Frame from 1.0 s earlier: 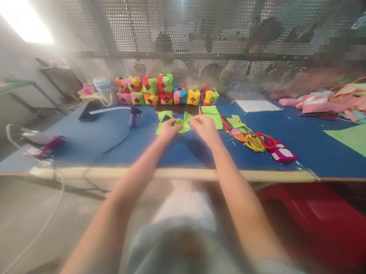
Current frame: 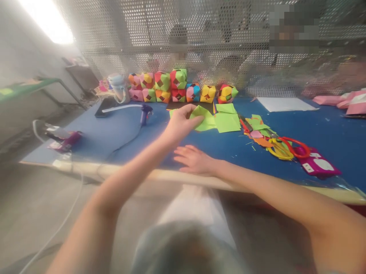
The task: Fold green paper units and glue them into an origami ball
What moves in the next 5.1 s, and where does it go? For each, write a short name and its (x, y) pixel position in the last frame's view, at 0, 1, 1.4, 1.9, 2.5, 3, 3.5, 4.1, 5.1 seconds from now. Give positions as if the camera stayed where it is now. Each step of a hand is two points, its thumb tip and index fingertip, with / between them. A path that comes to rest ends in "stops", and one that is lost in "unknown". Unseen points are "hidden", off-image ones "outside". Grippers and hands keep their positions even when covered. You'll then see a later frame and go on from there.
green folded paper assembly: (203, 119) (179, 124) (176, 126) (191, 128) (188, 135) (189, 139) (189, 139) (189, 141) (189, 143)
left hand: (203, 119)/(202, 117) (178, 122)/(178, 123) (175, 122)/(175, 124) (191, 127)/(189, 128) (187, 132)/(185, 133) (190, 130)/(192, 135) (190, 128)/(190, 137) (189, 133)/(189, 139) (190, 137)/(188, 140)

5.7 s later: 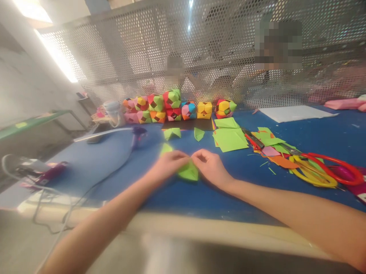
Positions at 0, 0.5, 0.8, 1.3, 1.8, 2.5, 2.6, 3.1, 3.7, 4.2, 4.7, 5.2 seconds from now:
green folded paper assembly: (188, 170) (186, 164) (190, 163) (189, 164) (187, 162) (185, 166) (184, 166) (182, 161) (189, 189) (195, 191) (196, 189) (193, 169)
green folded paper unit: (166, 149) (166, 149) (166, 149) (166, 149) (166, 149) (166, 149) (166, 149) (166, 149) (166, 149) (166, 149) (166, 149) (175, 143)
small green folded paper unit: (198, 134) (198, 134) (198, 134) (198, 134) (198, 134) (198, 134) (198, 134) (198, 134) (198, 134) (194, 132) (185, 133) (187, 132)
left hand: (188, 160)/(190, 162) (184, 159)/(184, 168) (186, 157)/(189, 162) (187, 161)/(189, 162) (183, 160)/(188, 158) (185, 161)/(185, 162) (184, 163)/(185, 164) (183, 160)/(182, 158) (191, 185)/(194, 186) (191, 187)/(199, 186) (192, 187)/(200, 185) (187, 169)/(194, 164)
right hand: (193, 158)/(193, 162) (190, 156)/(191, 159) (192, 156)/(197, 163) (192, 156)/(194, 162) (189, 160)/(195, 166) (189, 159)/(192, 163) (189, 159)/(192, 163) (188, 159)/(192, 163) (210, 125)/(209, 129) (194, 136)/(195, 139) (187, 133)/(189, 136) (179, 143)/(187, 146)

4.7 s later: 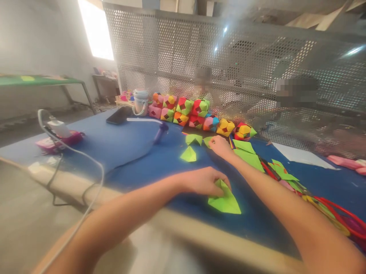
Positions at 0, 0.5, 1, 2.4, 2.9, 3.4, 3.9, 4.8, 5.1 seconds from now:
green folded paper assembly: (225, 199) (224, 179) (217, 171) (217, 175) (214, 171) (214, 173) (213, 173) (215, 174) (216, 175)
green folded paper unit: (189, 155) (203, 149) (226, 161) hidden hidden hidden hidden hidden hidden
left hand: (222, 196)/(229, 196) (218, 177)/(223, 174) (216, 169)/(215, 166) (214, 172)/(220, 168) (212, 170)/(216, 166) (215, 170)/(213, 170) (208, 171)/(215, 171) (211, 170)/(214, 172) (214, 169)/(216, 173)
right hand: (210, 142)/(209, 145) (205, 149)/(213, 154) (226, 163)/(232, 173) (220, 168)/(226, 175) (220, 167)/(219, 173) (219, 170)/(215, 174) (219, 171)/(217, 175) (221, 171)/(224, 179) (221, 172)/(226, 180)

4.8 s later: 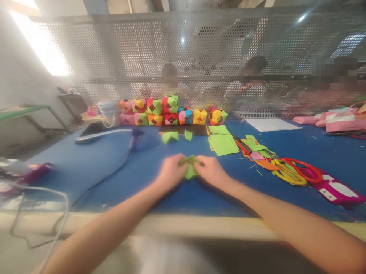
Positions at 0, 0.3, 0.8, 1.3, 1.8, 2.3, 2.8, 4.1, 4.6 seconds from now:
right hand: (194, 163)/(199, 170) (194, 163)/(200, 170) (194, 162)/(199, 169) (195, 162)/(203, 169) (194, 163)/(206, 171) (195, 164)/(203, 173) (193, 167)/(201, 175) (195, 160)/(191, 163) (193, 162)/(192, 162)

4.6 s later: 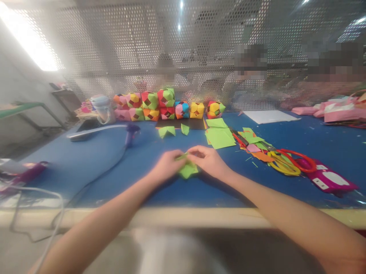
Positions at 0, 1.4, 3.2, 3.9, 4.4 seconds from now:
green folded paper assembly: (188, 167) (179, 155) hidden (172, 153) (173, 157)
purple hot glue gun: (132, 132) (132, 132) (186, 140) (196, 153) (191, 154)
left hand: (187, 159)/(186, 163) (176, 150)/(176, 152) unknown
right hand: (188, 157)/(187, 157) (124, 154)/(136, 152) (182, 151)/(182, 153) (190, 158)/(193, 161) (187, 160)/(193, 164)

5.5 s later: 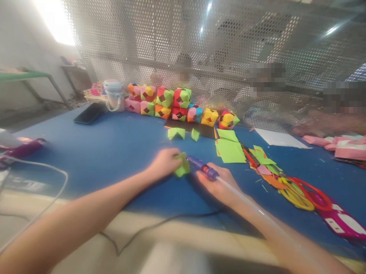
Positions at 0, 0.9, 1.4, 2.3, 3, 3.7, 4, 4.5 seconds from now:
green folded paper assembly: (182, 165) (184, 166) (181, 167) (182, 168) (181, 164) (190, 175) (197, 185) (196, 185)
purple hot glue gun: (204, 169) (212, 157) (207, 167) (205, 169) (211, 157) stops
left hand: (179, 161)/(178, 164) (181, 161)/(179, 165) (180, 161)/(178, 165) (179, 163)/(178, 167) (179, 160)/(178, 163) (190, 168)/(188, 172) (198, 176)/(195, 180) (193, 173)/(192, 178)
right hand: (199, 173)/(208, 180) (206, 162)/(205, 168) (200, 174)/(208, 179) (201, 174)/(207, 181) (206, 163)/(204, 163) (208, 180)/(212, 184) (199, 175)/(203, 178) (202, 176)/(200, 177)

